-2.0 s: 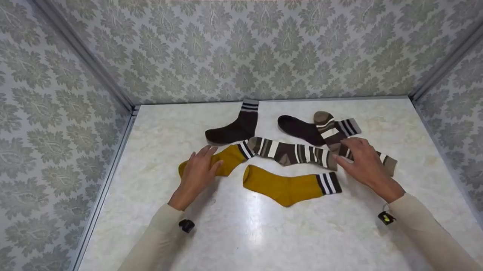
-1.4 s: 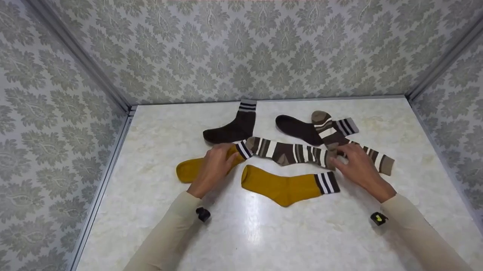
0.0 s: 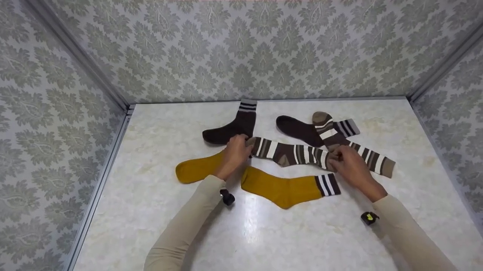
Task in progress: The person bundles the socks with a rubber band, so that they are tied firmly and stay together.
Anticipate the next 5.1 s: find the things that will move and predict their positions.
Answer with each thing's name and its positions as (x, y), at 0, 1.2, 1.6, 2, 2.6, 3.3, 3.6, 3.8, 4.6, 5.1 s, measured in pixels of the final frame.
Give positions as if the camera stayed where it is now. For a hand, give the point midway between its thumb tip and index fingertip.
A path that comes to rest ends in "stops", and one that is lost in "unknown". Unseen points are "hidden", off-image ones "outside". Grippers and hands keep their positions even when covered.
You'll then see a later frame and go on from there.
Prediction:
brown and white striped sock: (291, 154) (294, 156) (298, 155) (297, 165) (297, 180) (293, 191) (291, 190) stops
left hand: (246, 141) (252, 143) (252, 146) (249, 156) (245, 173) (247, 175) (244, 172) (241, 172) (246, 176) (238, 174)
right hand: (326, 158) (333, 151) (339, 149) (341, 155) (345, 167) (333, 177) (333, 175) (331, 175) stops

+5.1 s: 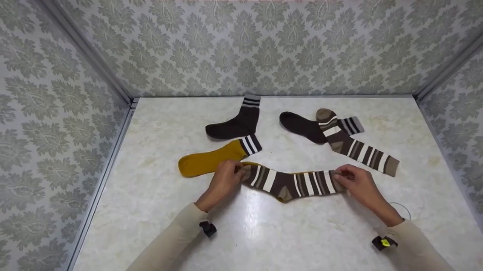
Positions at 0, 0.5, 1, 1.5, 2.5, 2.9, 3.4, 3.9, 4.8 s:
brown and white striped sock: (291, 184) (287, 184) (285, 183) (282, 183) (288, 161) stops
left hand: (240, 169) (236, 173) (235, 172) (231, 177) (241, 154) (230, 150) (193, 153) (173, 166) (176, 171)
right hand: (329, 173) (325, 168) (326, 169) (326, 168) (334, 149) (324, 142) (284, 138) (264, 137) (250, 137)

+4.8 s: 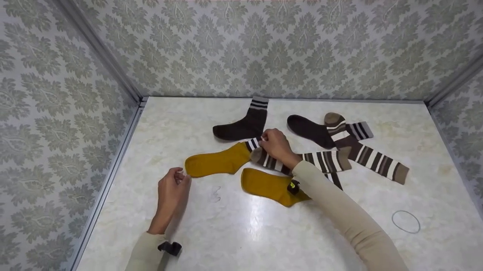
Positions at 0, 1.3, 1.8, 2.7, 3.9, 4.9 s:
mustard sock with striped cuff: (226, 161) (227, 145) (245, 148) (284, 173) (291, 186) (291, 187)
left hand: (182, 171) (182, 146) (199, 147) (234, 166) (241, 169) (241, 170)
right hand: (257, 139) (260, 123) (284, 128) (324, 160) (329, 175) (330, 175)

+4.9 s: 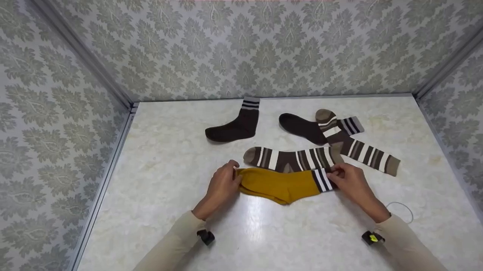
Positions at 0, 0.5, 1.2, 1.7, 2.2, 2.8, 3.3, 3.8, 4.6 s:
brown and white striped sock: (292, 160) (292, 160) (292, 160) (292, 162) (291, 162) (286, 156) (285, 156) (285, 164) (291, 184)
mustard sock with striped cuff: (285, 185) (285, 187) (281, 201) stops
left hand: (235, 171) (236, 176) (237, 162) (241, 152) (243, 154) (238, 149) (235, 148) (235, 154) (238, 178)
right hand: (324, 171) (324, 174) (334, 158) (333, 147) (331, 149) (330, 143) (329, 143) (334, 151) (338, 166)

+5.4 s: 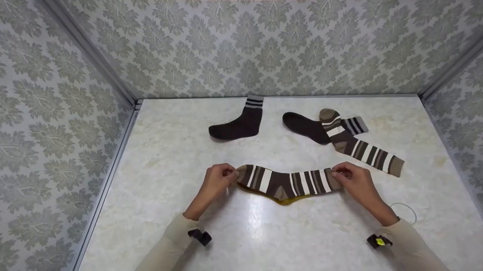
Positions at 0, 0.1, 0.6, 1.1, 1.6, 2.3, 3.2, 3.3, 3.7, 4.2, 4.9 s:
left hand: (233, 173) (232, 172) (231, 173) (230, 174) (230, 164) (263, 152) (279, 153) (278, 154) (279, 154) (292, 154) (308, 153)
right hand: (327, 170) (327, 171) (328, 171) (327, 171) (335, 165) (369, 155) (384, 155) (383, 155) (382, 157) (376, 157) (376, 164)

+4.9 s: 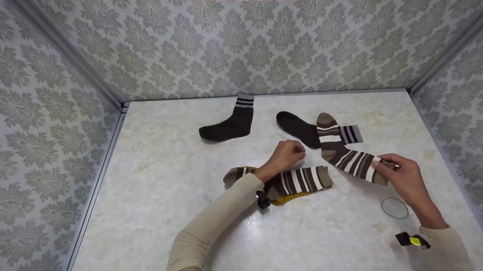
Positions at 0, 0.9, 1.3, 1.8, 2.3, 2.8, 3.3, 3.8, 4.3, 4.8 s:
brown and white striped sock: (339, 154) (338, 155) (339, 155) (337, 156) (322, 152) (300, 150) (283, 154) (273, 161) (272, 172) (275, 175)
left hand: (300, 151) (316, 135) (324, 136) (319, 143) (300, 136) (278, 130) (253, 134) (234, 145) (228, 164) (226, 164)
right hand: (367, 160) (369, 164) (367, 164) (368, 162) (360, 159) (340, 161) (324, 165) (316, 166) (315, 164) (319, 164)

